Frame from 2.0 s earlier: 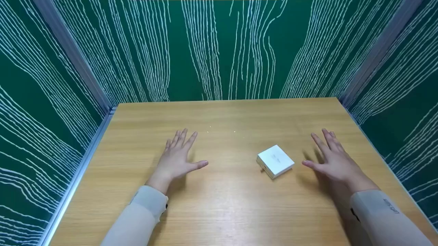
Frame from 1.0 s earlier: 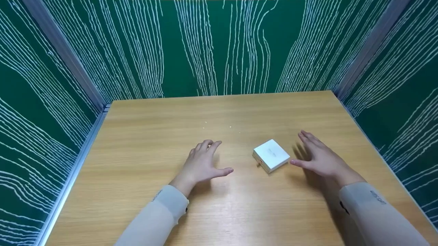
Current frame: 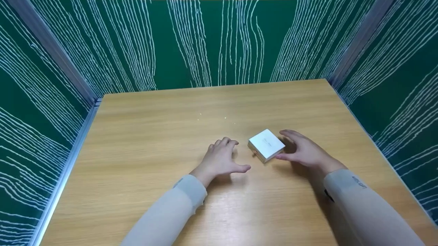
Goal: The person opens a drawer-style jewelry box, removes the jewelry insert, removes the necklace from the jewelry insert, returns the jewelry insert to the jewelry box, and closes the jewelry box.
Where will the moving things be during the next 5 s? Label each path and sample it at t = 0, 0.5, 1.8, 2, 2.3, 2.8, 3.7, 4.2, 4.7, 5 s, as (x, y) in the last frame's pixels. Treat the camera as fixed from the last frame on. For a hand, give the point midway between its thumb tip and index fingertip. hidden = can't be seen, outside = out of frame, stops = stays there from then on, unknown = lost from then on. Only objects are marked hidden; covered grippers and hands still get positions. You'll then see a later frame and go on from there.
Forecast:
left hand: (253, 154) (262, 152) (262, 157) (261, 155) (262, 155) (262, 154) (257, 155) stops

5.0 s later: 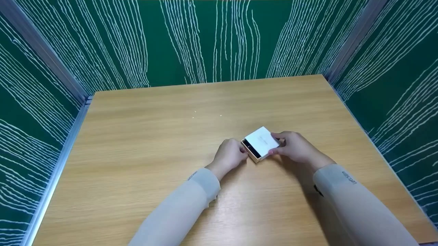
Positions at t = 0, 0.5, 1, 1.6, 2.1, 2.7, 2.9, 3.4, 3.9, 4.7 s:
left hand: (254, 155) (253, 156) (253, 157) (252, 158) (251, 158) (250, 159) stops

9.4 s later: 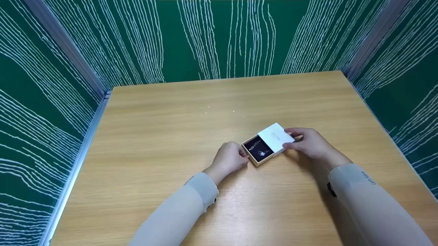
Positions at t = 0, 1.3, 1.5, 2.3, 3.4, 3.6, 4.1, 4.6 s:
left hand: (255, 159) (254, 160) (253, 160) (254, 161) (253, 158) (257, 152) (260, 151) (262, 154)

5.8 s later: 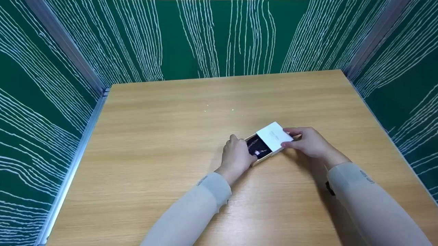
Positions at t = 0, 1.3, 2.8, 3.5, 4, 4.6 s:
black square jewelry insert: (257, 147) (258, 146) (255, 147) (253, 147) (249, 141) (245, 137)
silver pendant necklace: (257, 152) (261, 150) (262, 151) (261, 150) (258, 143) (254, 139)
left hand: (258, 152) (261, 148) (258, 152) (256, 149) (254, 143) (248, 139)

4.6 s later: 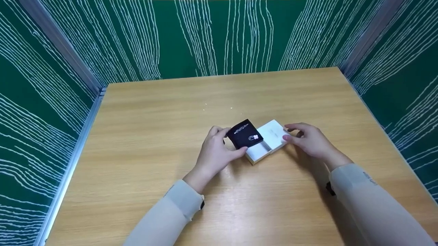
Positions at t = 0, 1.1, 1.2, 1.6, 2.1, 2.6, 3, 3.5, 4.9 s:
black square jewelry insert: (244, 135) (245, 136) (246, 137) (248, 137) (247, 138) (245, 138) (240, 138) (236, 139) (233, 141)
silver pendant necklace: (254, 137) (256, 139) (256, 140) (256, 141) (260, 140) (263, 138) (264, 138) (267, 135) (278, 131)
left hand: (248, 137) (250, 139) (251, 140) (253, 141) (252, 141) (248, 142) (243, 141) (239, 141) (236, 144)
right hand: (290, 130) (270, 135) (269, 137) (268, 139) (272, 138) (276, 136) (278, 134) (283, 131) (295, 124)

